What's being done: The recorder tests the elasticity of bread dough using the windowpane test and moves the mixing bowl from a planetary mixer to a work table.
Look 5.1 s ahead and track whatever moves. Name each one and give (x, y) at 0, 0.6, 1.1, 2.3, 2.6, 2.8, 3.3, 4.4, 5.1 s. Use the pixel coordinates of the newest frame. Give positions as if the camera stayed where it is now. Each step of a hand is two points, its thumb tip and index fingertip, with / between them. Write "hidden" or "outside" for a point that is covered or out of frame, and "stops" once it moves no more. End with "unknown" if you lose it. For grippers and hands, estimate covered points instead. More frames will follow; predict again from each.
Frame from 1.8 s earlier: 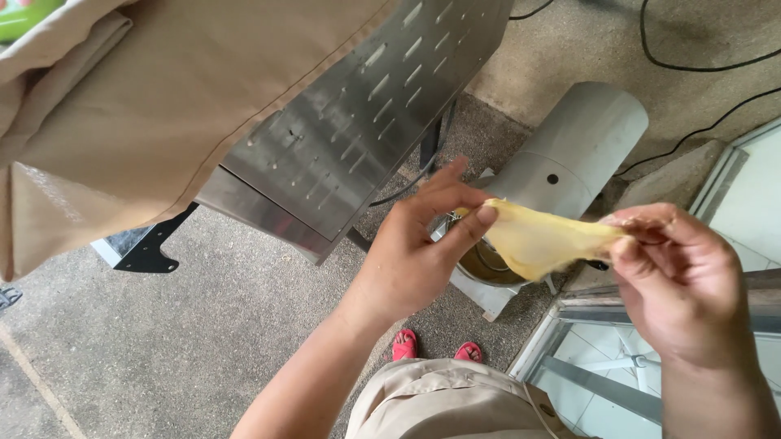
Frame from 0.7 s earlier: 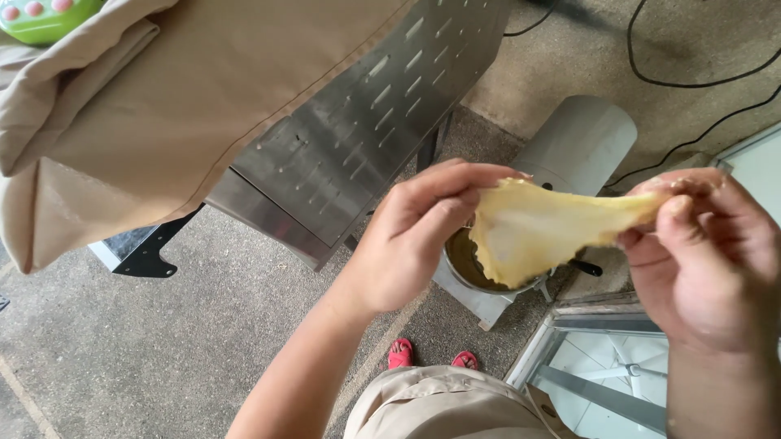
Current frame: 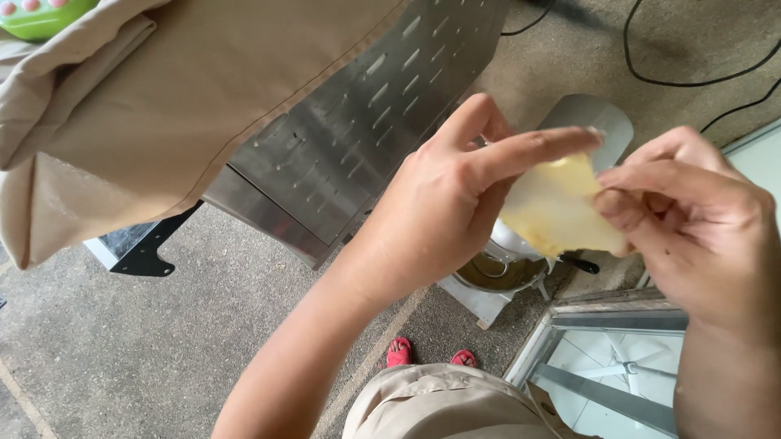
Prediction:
small piece of yellow dough: (559, 210) (577, 174) (622, 177) (658, 152) (604, 175) (597, 188) (506, 289) hidden hidden
left hand: (518, 180)/(592, 141) (527, 147)/(546, 150) (569, 197)/(594, 115) (496, 153)/(552, 105) (492, 172)/(535, 103) (520, 189)/(566, 127) (524, 352)/(543, 300) (401, 344)/(404, 336) (393, 361)/(396, 349)
right hand: (601, 205)/(600, 188) (677, 169)/(683, 160) (713, 172)/(738, 143) (759, 183)/(763, 188) unknown

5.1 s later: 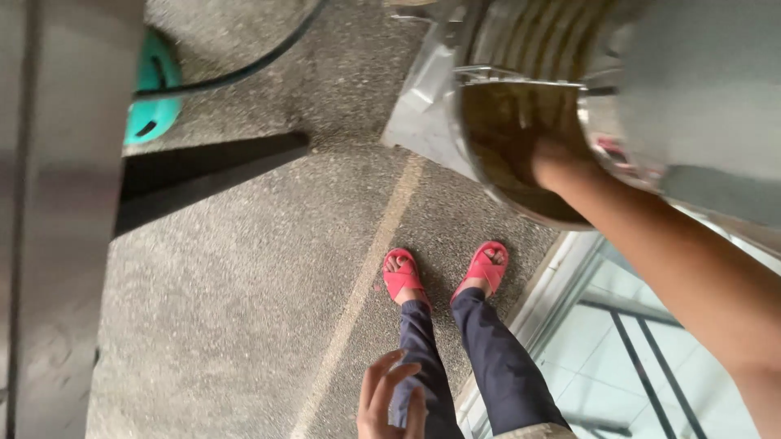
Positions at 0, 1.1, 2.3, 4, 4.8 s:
left hand: (415, 392)/(414, 371) (491, 22)/outside outside outside outside
right hand: (491, 133)/(474, 123) outside outside outside outside

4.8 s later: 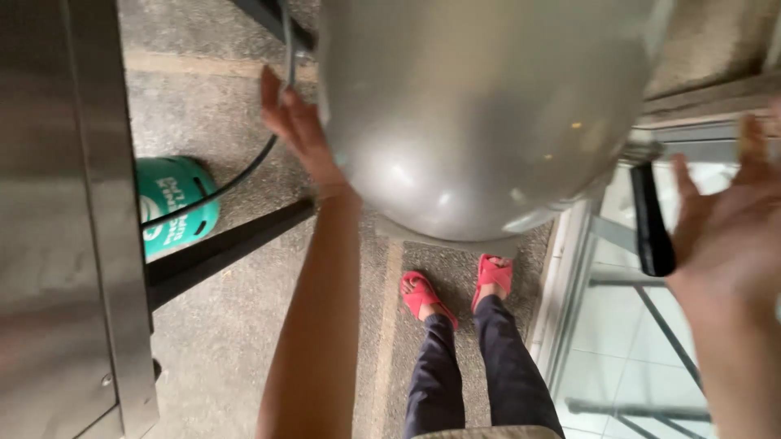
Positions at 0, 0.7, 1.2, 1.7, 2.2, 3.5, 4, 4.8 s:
black mixer gear lever: (650, 219) (669, 215) (669, 215) hidden hidden hidden hidden hidden
left hand: (284, 91)/(270, 63) (317, 39)/(304, 33) (181, 74)/(106, 40) unknown
right hand: outside (685, 180)/(693, 166) outside outside outside outside outside outside

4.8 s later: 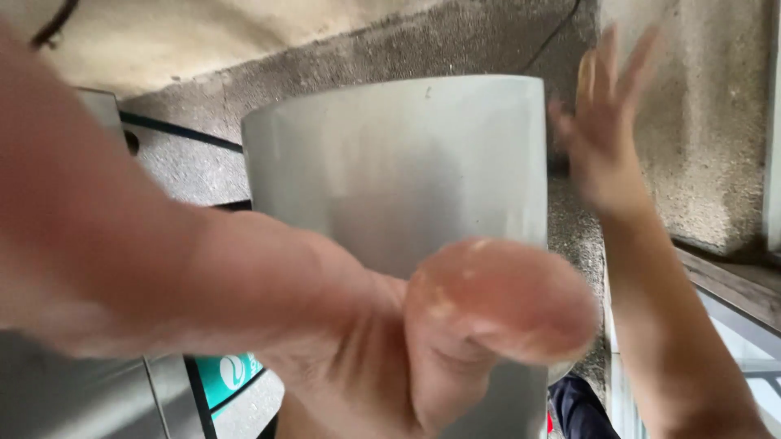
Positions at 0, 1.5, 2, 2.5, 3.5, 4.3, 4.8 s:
left hand: (422, 376)/(411, 345) (450, 204)/(281, 150) (445, 206)/(351, 186) (424, 153)/(376, 149) (470, 68)/outside (430, 50)/outside unknown
right hand: (552, 145)/(634, 96) (564, 94)/(575, 65) (586, 100)/(589, 56) (556, 160)/(561, 122) (505, 184)/(527, 144) (552, 195)/(616, 137) (703, 390)/(714, 368)

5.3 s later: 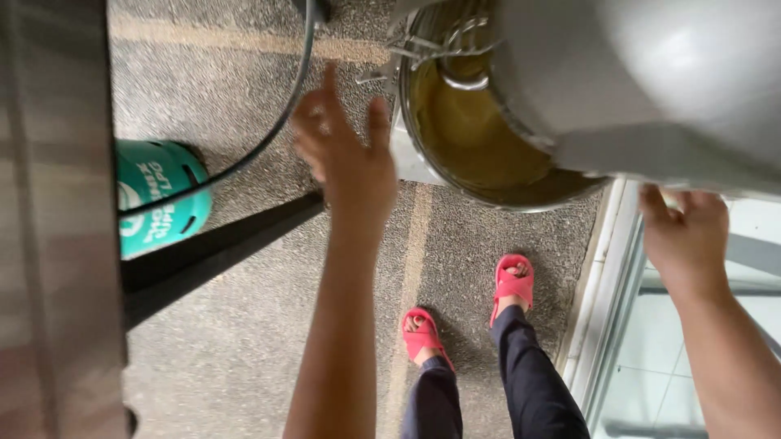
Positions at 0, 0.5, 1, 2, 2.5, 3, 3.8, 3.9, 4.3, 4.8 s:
steel mixing bowl with dough: (500, 122) (500, 122) (500, 122) (500, 122) (500, 122) (500, 122) (500, 122) (500, 122) (535, 84) (521, 91)
metal spiral dough hook: (466, 61) (512, 58) (562, 23) (541, 52) (531, 69) (551, 49) (559, 109) (536, 136) (531, 160) (538, 166)
left hand: (375, 95)/(327, 62) (521, 100)/(491, 54) (542, 48)/(543, 5) (556, 57)/(555, 34) (581, 68)/(528, 62) (597, 80)/(563, 74) (564, 146)/(549, 135) (532, 140)/(519, 129) (445, 73)/(412, 69) (442, 68)/(410, 43)
right hand: (648, 183)/(649, 182) (583, 79)/(592, 67) (557, 39)/outside (545, 78)/(541, 27) (577, 56)/(574, 23) (529, 46)/outside (573, 117)/(587, 59) (618, 130)/(640, 63) (682, 81)/(707, 62) (723, 56)/(697, 45)

